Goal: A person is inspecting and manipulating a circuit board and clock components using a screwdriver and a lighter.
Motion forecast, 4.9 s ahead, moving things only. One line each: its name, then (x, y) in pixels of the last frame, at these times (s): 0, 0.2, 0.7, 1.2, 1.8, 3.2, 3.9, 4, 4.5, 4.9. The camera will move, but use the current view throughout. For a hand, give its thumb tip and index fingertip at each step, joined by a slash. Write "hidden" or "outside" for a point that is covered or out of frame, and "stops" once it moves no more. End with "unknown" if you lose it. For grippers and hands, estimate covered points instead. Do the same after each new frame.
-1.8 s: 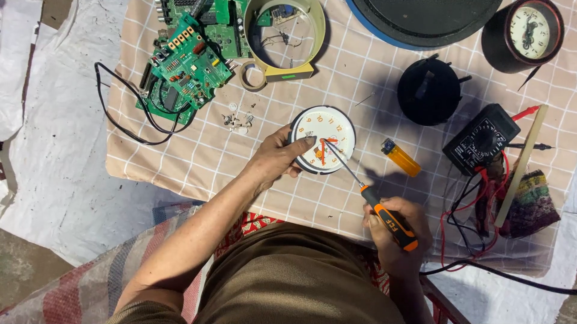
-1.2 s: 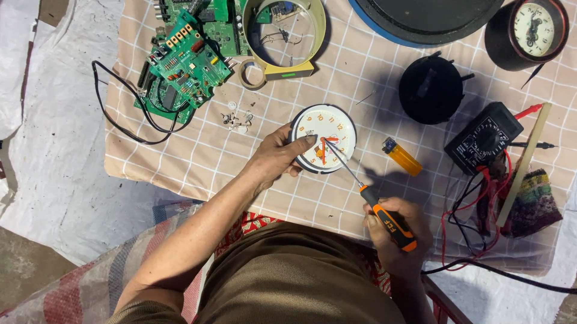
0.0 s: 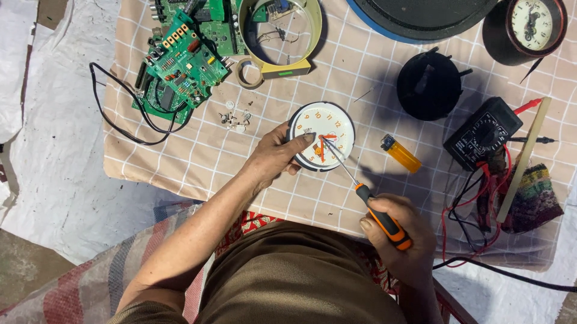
orange and black screwdriver: (369, 198) (370, 197) (373, 195) (371, 195) (371, 198) (431, 148) (437, 149) stops
left hand: (311, 137)/(311, 134) (311, 137)/(311, 133) (312, 138)/(312, 133) (312, 138)/(312, 133) (311, 138)/(311, 134) (317, 141)/(311, 143) (299, 122)/(302, 115) (333, 110)/(332, 105) (370, 100)/(389, 82) (366, 101)/(385, 81)
right hand: (366, 222)/(372, 207) (371, 220)/(376, 202) (377, 218)/(391, 206) (374, 219)/(385, 206) (377, 223)/(378, 213) (452, 185)/(464, 175) (393, 137)/(390, 135) (391, 149)/(390, 143) (412, 183)/(414, 175) (406, 183)/(408, 176)

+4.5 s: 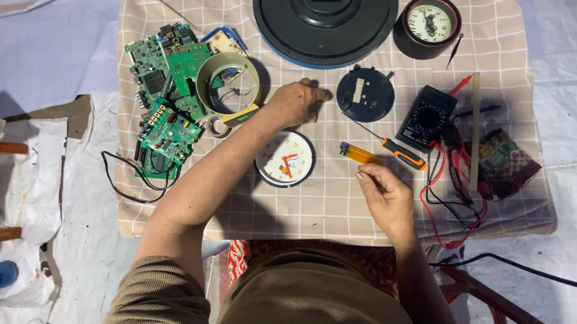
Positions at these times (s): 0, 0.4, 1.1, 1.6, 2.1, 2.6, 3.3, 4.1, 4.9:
thin clock second hand: hidden hidden hidden hidden (309, 115) (307, 127) (302, 151) (294, 162) (302, 170)
left hand: (316, 120)/(327, 102) (315, 121)/(326, 102) (315, 121)/(325, 105) (313, 116)/(321, 103) (315, 110)/(318, 105) (321, 105)/(320, 104) (294, 145)/(298, 140) (265, 151)/(259, 149) (274, 164)/(271, 163)
right hand: (362, 174)/(361, 168) (359, 176)/(359, 170) (354, 180)/(352, 173) (354, 178)/(352, 172) (353, 180)/(351, 174) (364, 153)/(358, 146) (316, 155)/(315, 146) (304, 164)/(301, 159) (310, 169)/(306, 164)

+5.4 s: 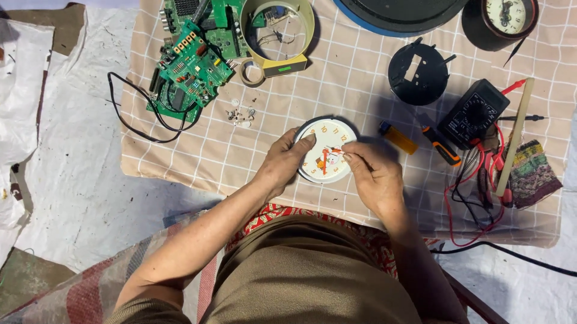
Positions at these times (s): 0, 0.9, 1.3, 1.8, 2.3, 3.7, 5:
white clock face with orange numerals: (325, 150) (327, 157) (327, 157) (327, 158) (327, 160) (329, 167) (328, 169)
thin clock second hand: (337, 150) (336, 157) (337, 158) (336, 160) (337, 162) (342, 170) (341, 169)
left hand: (313, 135)/(316, 134) (323, 138)/(322, 141) (330, 152)/(322, 144) (330, 153)/(321, 144) (331, 165)/(321, 142) (330, 170)/(319, 146) (329, 171)/(319, 148)
right hand: (348, 150)/(343, 145) (346, 157)/(340, 153) (346, 158)/(338, 153) (347, 159)/(340, 154) (346, 161)/(339, 155) (351, 163)/(356, 145) (354, 162)/(359, 147)

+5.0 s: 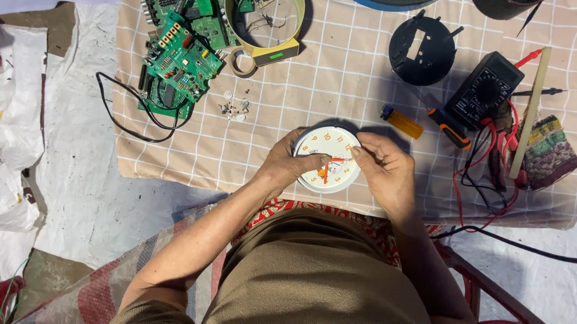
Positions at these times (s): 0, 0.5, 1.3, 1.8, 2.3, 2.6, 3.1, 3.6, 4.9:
white clock face with orange numerals: (327, 159) (328, 155) (326, 150) (325, 150) (326, 150) (326, 149) (325, 133) (342, 84) (347, 75)
thin clock second hand: (341, 159) (339, 156) hidden hidden hidden hidden (337, 134) (353, 90) (359, 75)
left hand: (328, 163)/(317, 138) (317, 129)/(319, 137) (319, 122)/(320, 133) (316, 120)/(319, 130) (318, 121)/(320, 129) (317, 120)/(320, 129) (307, 104)/(314, 116) (340, 53)/(339, 63) (349, 63)/(338, 59)
right hand: (353, 152)/(358, 135) (351, 149)/(357, 133) (344, 158)/(324, 148) (342, 159)/(324, 149) (340, 161)/(322, 150) (346, 157)/(327, 145) (375, 125)/(369, 116) (386, 48)/(388, 41) (340, 84)/(365, 43)

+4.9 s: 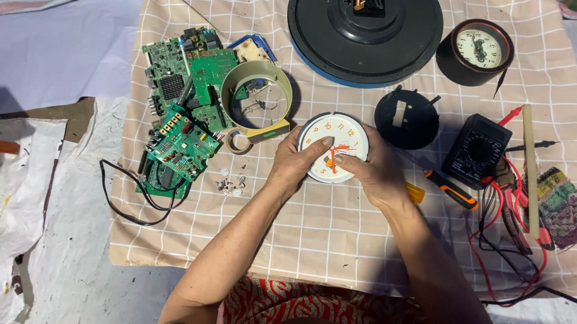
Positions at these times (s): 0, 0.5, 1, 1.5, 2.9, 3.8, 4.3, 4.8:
left hand: (333, 137)/(323, 133) (338, 142)/(325, 133) (341, 146)/(326, 134) (338, 148)/(317, 126) (334, 140)/(323, 131) (333, 156)/(325, 133) (334, 154)/(326, 133) (324, 148)/(321, 134)
right hand: (328, 156)/(347, 118) (329, 157)/(349, 121) (328, 159)/(349, 125) (330, 160)/(350, 127) (333, 141)/(341, 131) (333, 146)/(347, 135) (336, 148)/(349, 131) (346, 140)/(347, 132)

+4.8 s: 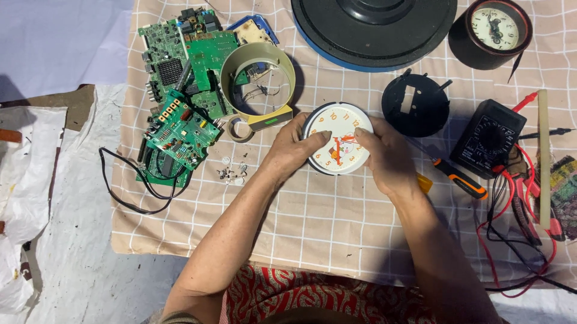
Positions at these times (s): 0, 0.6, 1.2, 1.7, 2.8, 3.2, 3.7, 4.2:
orange and black screwdriver: (438, 163) (438, 163) (438, 163) (447, 164) (446, 173) (466, 158) (527, 109) (507, 114)
orange lighter: (414, 179) (414, 179) (414, 179) (414, 179) (414, 179) (414, 179) (414, 181) (416, 220)
thin clock second hand: (350, 138) (344, 150) (345, 140) (344, 139) hidden hidden (342, 140) (342, 140)
left hand: (329, 136)/(326, 122) (320, 130)/(318, 120) (319, 125)/(311, 115) (318, 120)/(310, 117) (416, 181)/(407, 153) (385, 119)/(395, 117) (413, 187)/(425, 171) (417, 225)/(431, 217)
right hand: (352, 128)/(353, 119) (354, 131)/(353, 123) (453, 114)/(456, 113) (419, 153)/(414, 145) (414, 169)/(410, 155) (461, 177)/(461, 130) (574, 109)/(530, 103) (552, 106)/(515, 134)

